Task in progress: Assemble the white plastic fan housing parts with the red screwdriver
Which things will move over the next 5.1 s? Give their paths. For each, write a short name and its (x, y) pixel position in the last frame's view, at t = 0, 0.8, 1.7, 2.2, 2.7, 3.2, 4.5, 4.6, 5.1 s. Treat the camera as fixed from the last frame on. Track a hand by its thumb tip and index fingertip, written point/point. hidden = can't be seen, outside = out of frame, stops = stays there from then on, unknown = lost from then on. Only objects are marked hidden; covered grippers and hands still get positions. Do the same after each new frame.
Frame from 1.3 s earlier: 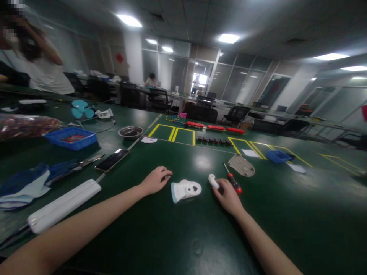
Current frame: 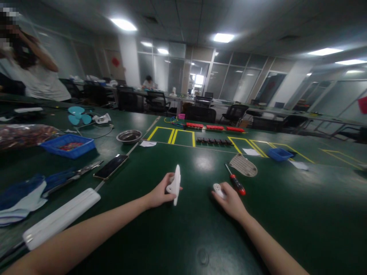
small white plastic joint: (218, 190) (218, 189) (217, 190) (217, 192) (216, 192) (218, 192) (220, 203) (220, 202) (219, 198)
right hand: (216, 192)/(218, 193) (217, 192)/(213, 193) (216, 193)/(213, 194) (216, 193)/(213, 194) (215, 195)/(213, 195) (216, 194)/(213, 194) (219, 193)/(217, 197) (218, 194)/(218, 199) (216, 197)/(221, 205)

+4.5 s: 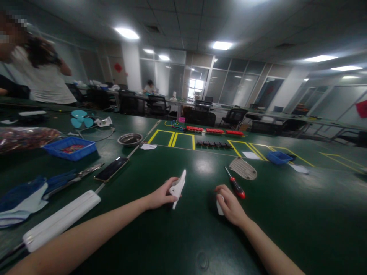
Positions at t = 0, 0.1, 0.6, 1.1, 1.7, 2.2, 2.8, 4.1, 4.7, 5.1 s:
white fan housing with light blue edge: (178, 189) (178, 189) (179, 189) (178, 188) (168, 177) (170, 179) (172, 181) (179, 188) stops
small white plastic joint: (220, 205) (220, 204) (219, 200) (220, 199) (210, 195) (204, 192) (198, 181) (191, 187) stops
left hand: (177, 200)/(180, 179) (178, 200)/(180, 179) (178, 200)/(180, 179) (177, 198)/(180, 179) (164, 170)/(176, 172) (166, 171)/(177, 172) (168, 177)/(178, 178) (176, 195)/(181, 178) stops
right hand: (218, 195)/(217, 200) (217, 197)/(217, 201) (216, 199)/(220, 207) (217, 198)/(226, 206) (217, 198)/(223, 204) (218, 201)/(211, 195) (197, 191)/(199, 177) (191, 188)/(188, 187) stops

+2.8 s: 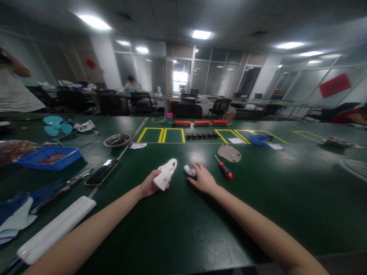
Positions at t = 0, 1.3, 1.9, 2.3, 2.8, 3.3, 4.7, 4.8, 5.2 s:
white fan housing with light blue edge: (165, 174) (172, 179) (173, 179) (173, 180) (173, 181) (174, 181) (162, 213) (162, 213) (162, 216)
small white plastic joint: (190, 170) (184, 176) (185, 176) (184, 177) (184, 177) (184, 177) (175, 221) (174, 221) (174, 224)
small gray round washer: hidden hidden hidden hidden hidden hidden (159, 176) (159, 176) (166, 179)
left hand: (161, 170)/(171, 171) (171, 186)/(173, 170) (171, 187)/(173, 170) (171, 187)/(173, 170) (171, 187)/(173, 170) (171, 188)/(172, 170) (164, 207)/(177, 214) (164, 208)/(177, 215) (164, 211)/(177, 214)
right hand: (190, 179)/(191, 167) (183, 177)/(181, 177) (184, 177)/(181, 177) (183, 178)/(181, 177) (183, 178)/(180, 176) (182, 179)/(180, 177) (177, 186)/(176, 187) (174, 189)/(173, 189) (159, 178)/(161, 174)

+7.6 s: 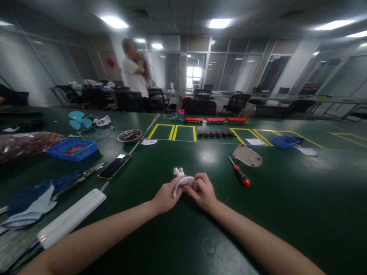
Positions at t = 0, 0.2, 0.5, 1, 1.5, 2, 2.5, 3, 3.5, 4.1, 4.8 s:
white fan housing with light blue edge: (182, 183) (180, 180) (176, 177) (178, 179) (170, 173) (161, 163) (170, 166) stops
small white plastic joint: (179, 173) (174, 170) hidden hidden hidden hidden (162, 162) (163, 162) (162, 160) stops
small gray round washer: (182, 180) (180, 181) (176, 176) (177, 178) (169, 170) (160, 161) (170, 168) (170, 169) (171, 169) (171, 168) hidden
red and black screwdriver: (240, 173) (240, 173) (240, 173) (240, 173) (240, 173) (233, 169) (197, 186) (198, 186) (199, 184) (198, 187) (195, 190)
left hand: (182, 189)/(185, 178) (179, 183)/(181, 175) (177, 178)/(179, 172) (178, 181)/(179, 173) (171, 171)/(172, 166) (163, 162)/(163, 158) (170, 170)/(170, 162) stops
right hand: (189, 187)/(195, 190) (189, 188)/(191, 188) (183, 194)/(178, 181) (184, 193)/(177, 178) (199, 178)/(197, 170) (232, 173)/(236, 174) (202, 193)/(200, 184) (201, 191)/(198, 183) (201, 191)/(200, 184) (202, 194)/(203, 182) (199, 200)/(198, 183)

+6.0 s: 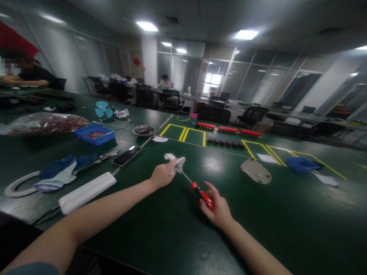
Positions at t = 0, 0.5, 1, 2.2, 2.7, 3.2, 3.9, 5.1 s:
white fan housing with light blue edge: (178, 165) (178, 165) (177, 167) (172, 150) (162, 145) stops
small white plastic joint: (170, 157) (169, 157) (170, 158) (162, 146) hidden hidden (155, 142) (155, 142)
red and black screwdriver: (199, 192) (194, 191) (206, 195) (191, 219) (222, 197) (233, 198) (231, 186) (255, 178)
left hand: (175, 169)/(178, 159) (176, 169)/(178, 160) (174, 168)/(178, 159) (171, 154)/(170, 149) (171, 140)/(166, 138) unknown
right hand: (203, 201)/(204, 182) (202, 202)/(205, 183) (204, 199)/(206, 181) (199, 203)/(199, 188) (201, 204)/(200, 190) (201, 204)/(200, 191) (231, 184)/(230, 188) (273, 166)/(270, 167)

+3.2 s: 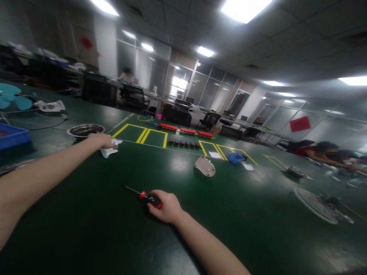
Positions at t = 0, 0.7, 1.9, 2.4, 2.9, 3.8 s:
red and black screwdriver: (147, 198) (166, 185) (185, 174) stops
white fan housing with ribbed underside: (205, 167) (205, 167) (209, 163) (186, 172) (152, 187) (141, 198)
right hand: (151, 207)/(150, 194) (184, 181)/(183, 185) (216, 161)/(214, 162) unknown

